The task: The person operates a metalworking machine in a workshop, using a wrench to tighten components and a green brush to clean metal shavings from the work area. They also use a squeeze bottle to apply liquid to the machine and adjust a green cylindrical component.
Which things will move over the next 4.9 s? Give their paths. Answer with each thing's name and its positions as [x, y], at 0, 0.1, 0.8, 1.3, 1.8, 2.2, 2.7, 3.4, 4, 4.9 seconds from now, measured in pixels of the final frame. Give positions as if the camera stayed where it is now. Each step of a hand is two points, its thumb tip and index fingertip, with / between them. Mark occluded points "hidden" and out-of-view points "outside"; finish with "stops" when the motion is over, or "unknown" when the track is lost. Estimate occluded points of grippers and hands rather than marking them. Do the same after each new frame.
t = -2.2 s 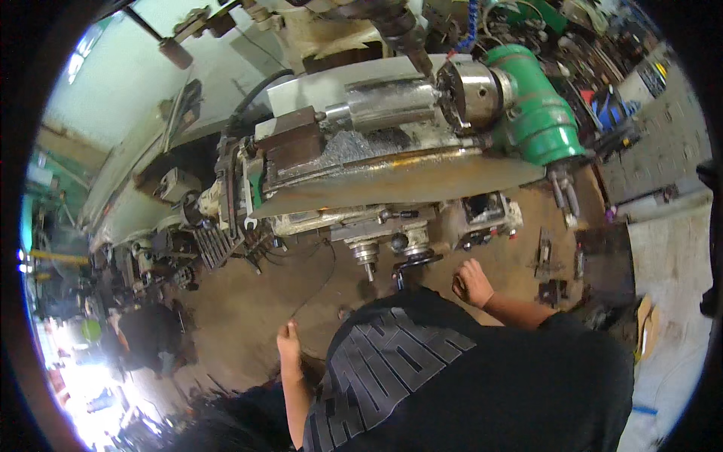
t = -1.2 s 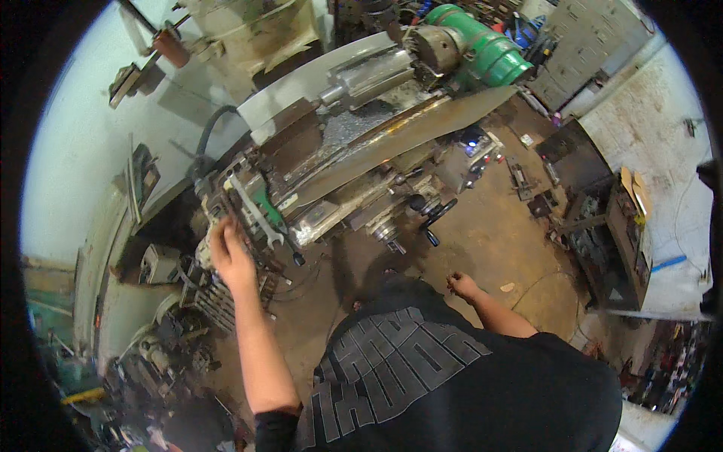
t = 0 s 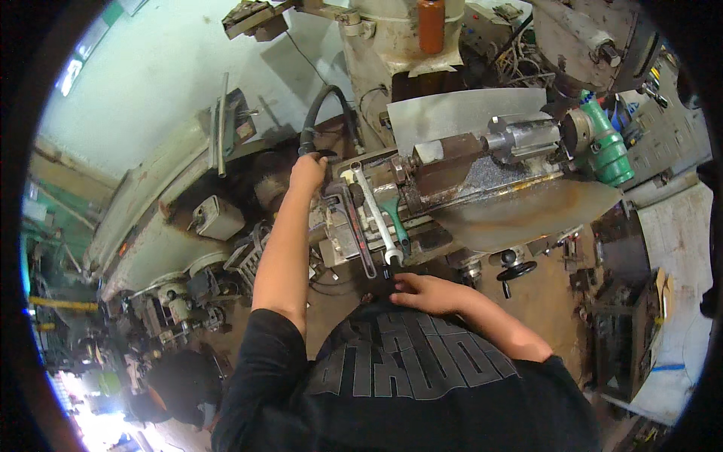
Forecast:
dark pipe wrench with red label: [355, 229] [357, 227] [394, 216] [394, 205] [385, 194] [383, 182] [385, 174] [400, 152] [333, 172] [349, 217]
small dark round-headed metal tool: [323, 156] [323, 154] [342, 176] [357, 193] [357, 194] [358, 195] [358, 194] [357, 193] [344, 177] [327, 155]
left hand: [324, 159]/[318, 155] [330, 161]/[324, 157] [383, 175]/[387, 178] [400, 173]/[403, 172] [400, 174]/[406, 171] [402, 176]/[407, 174] [400, 177]/[408, 176] [401, 180]/[409, 185] [344, 186]/[350, 193] [328, 157]/[330, 152]
right hand: [394, 299]/[399, 281] [366, 291]/[382, 272] [424, 248]/[436, 236] [431, 235]/[445, 224] [412, 192]/[426, 196] [438, 158]/[429, 188] [437, 131]/[424, 160] [404, 66]/[405, 87] [324, 103]/[336, 120] [359, 259]/[357, 271]

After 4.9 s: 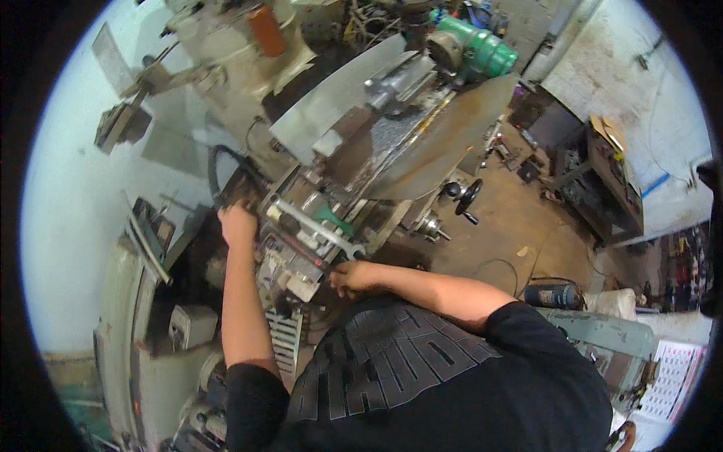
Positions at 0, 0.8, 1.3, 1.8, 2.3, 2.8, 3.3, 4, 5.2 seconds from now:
dark pipe wrench with red label: [296, 246] [294, 234] [281, 158] [274, 156] [285, 190] [297, 247] [303, 245] [321, 259] [321, 259]
green-handled brush: [329, 216] [329, 216] [329, 216] [329, 216] [329, 216] [329, 216] [329, 216] [329, 216] [345, 114]
black table feed handwheel: [226, 322] [226, 322] [226, 322] [226, 322] [226, 322] hidden hidden [240, 328] hidden
small dark round-headed metal tool: [245, 207] [254, 205] [289, 223] [288, 220] [289, 220] [248, 202] hidden hidden hidden
left hand: [246, 207]/[246, 203] [252, 207]/[250, 203] [316, 195]/[325, 199] [320, 194]/[330, 197] [316, 187]/[327, 188] [243, 201]/[243, 198] [227, 239]/[217, 233] [224, 295]/[219, 295] [327, 162]/[317, 139]
right hand: [329, 276]/[334, 288] [338, 251]/[350, 250] [237, 99]/[266, 98] [218, 99]/[221, 98] [246, 135]/[253, 134] [342, 267]/[345, 258] [340, 275]/[346, 274] [393, 146]/[385, 155] [382, 273]/[372, 268]

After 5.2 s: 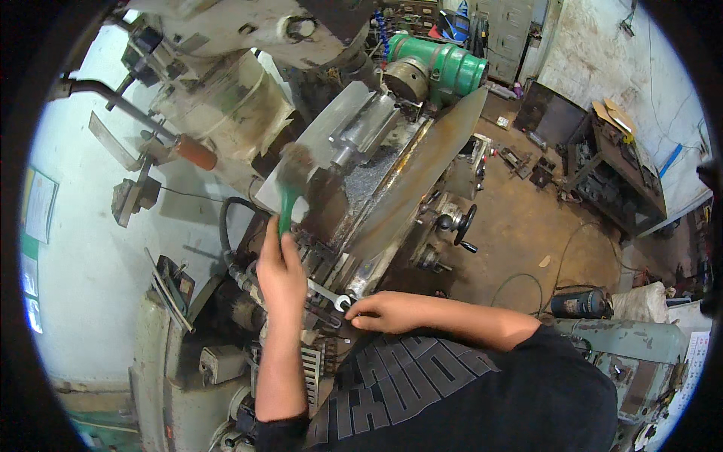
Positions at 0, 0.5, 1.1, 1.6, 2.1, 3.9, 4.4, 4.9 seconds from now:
green-handled brush: [289, 194] [349, 101] [335, 115] [331, 127] [323, 123] [345, 107] [337, 120] [338, 117]
left hand: [286, 237]/[276, 217] [330, 109]/[328, 106] [309, 124]/[310, 116] [309, 135]/[308, 127] [307, 146]/[296, 135] [328, 127]/[328, 114] [309, 127]/[320, 118] [316, 127]/[320, 124]
right hand: [354, 324]/[350, 319] [461, 300]/[463, 301] [494, 326]/[492, 329] [498, 336]/[497, 338] [498, 335]/[497, 340] [492, 324]/[488, 328] [492, 338]/[491, 343] [495, 330]/[493, 333]

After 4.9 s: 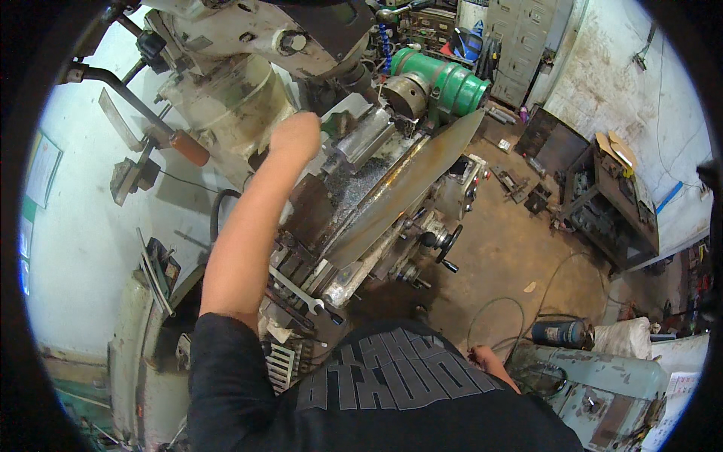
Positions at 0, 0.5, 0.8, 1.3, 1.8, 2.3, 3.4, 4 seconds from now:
green-handled brush: [331, 127] [333, 125] [299, 148] [274, 188] [251, 233] [297, 153] [349, 112] [337, 115]
machine lever with orange-brown handle: [189, 148] [189, 148] [189, 148] [189, 148] [211, 198] [157, 215] stops
left hand: [310, 133]/[315, 131] [314, 139]/[317, 135] [281, 175]/[287, 160] [283, 219]/[282, 193] [250, 275]/[241, 248] [285, 181]/[281, 160] [336, 126]/[338, 117] [314, 129]/[324, 119]
right hand: [470, 350]/[467, 353] [470, 350]/[468, 353] [462, 349]/[462, 354] [230, 193]/[241, 162] [165, 152]/[185, 181] [265, 272]/[242, 263] [483, 337]/[481, 341] [481, 335]/[480, 339]

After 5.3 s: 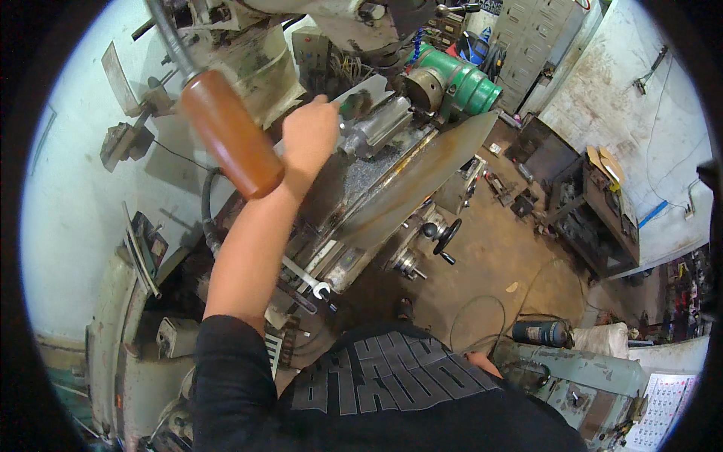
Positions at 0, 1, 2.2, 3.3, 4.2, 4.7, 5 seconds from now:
green-handled brush: [348, 108] [319, 133] [316, 234] stops
black table feed handwheel: hidden hidden [226, 345] [232, 332] [235, 322] stops
left hand: [324, 117]/[332, 111] [303, 188]/[302, 167] [249, 281]/[247, 281] [230, 341]/[225, 339] [237, 330]/[235, 326] [247, 347]/[243, 344] [229, 321]/[227, 320]
right hand: [462, 354]/[461, 355] [443, 330]/[441, 333] [440, 294]/[441, 296] [470, 179]/[471, 170] [373, 15]/outside [369, 11]/[360, 0] [365, 11]/[361, 2]

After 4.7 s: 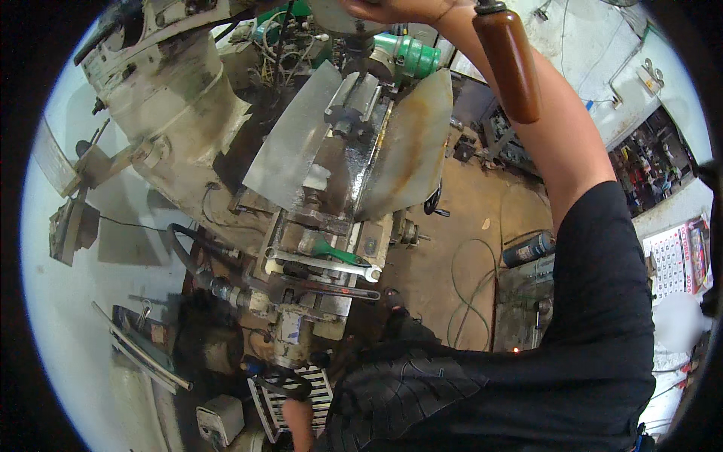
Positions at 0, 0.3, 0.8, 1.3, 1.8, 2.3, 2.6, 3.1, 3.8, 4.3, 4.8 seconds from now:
left hand: [298, 396]/[292, 395] [268, 381]/[265, 382] [288, 393]/[283, 388] [299, 394]/[291, 389] [299, 381]/[294, 377] [290, 374]/[284, 370] [309, 395]/[303, 389] [302, 381]/[296, 375] [293, 393]/[287, 385] [302, 388]/[298, 383] [305, 376]/[302, 372]
right hand: [354, 5]/outside [350, 5]/outside [352, 3]/outside [349, 3]/outside outside outside outside outside [341, 1]/outside stops

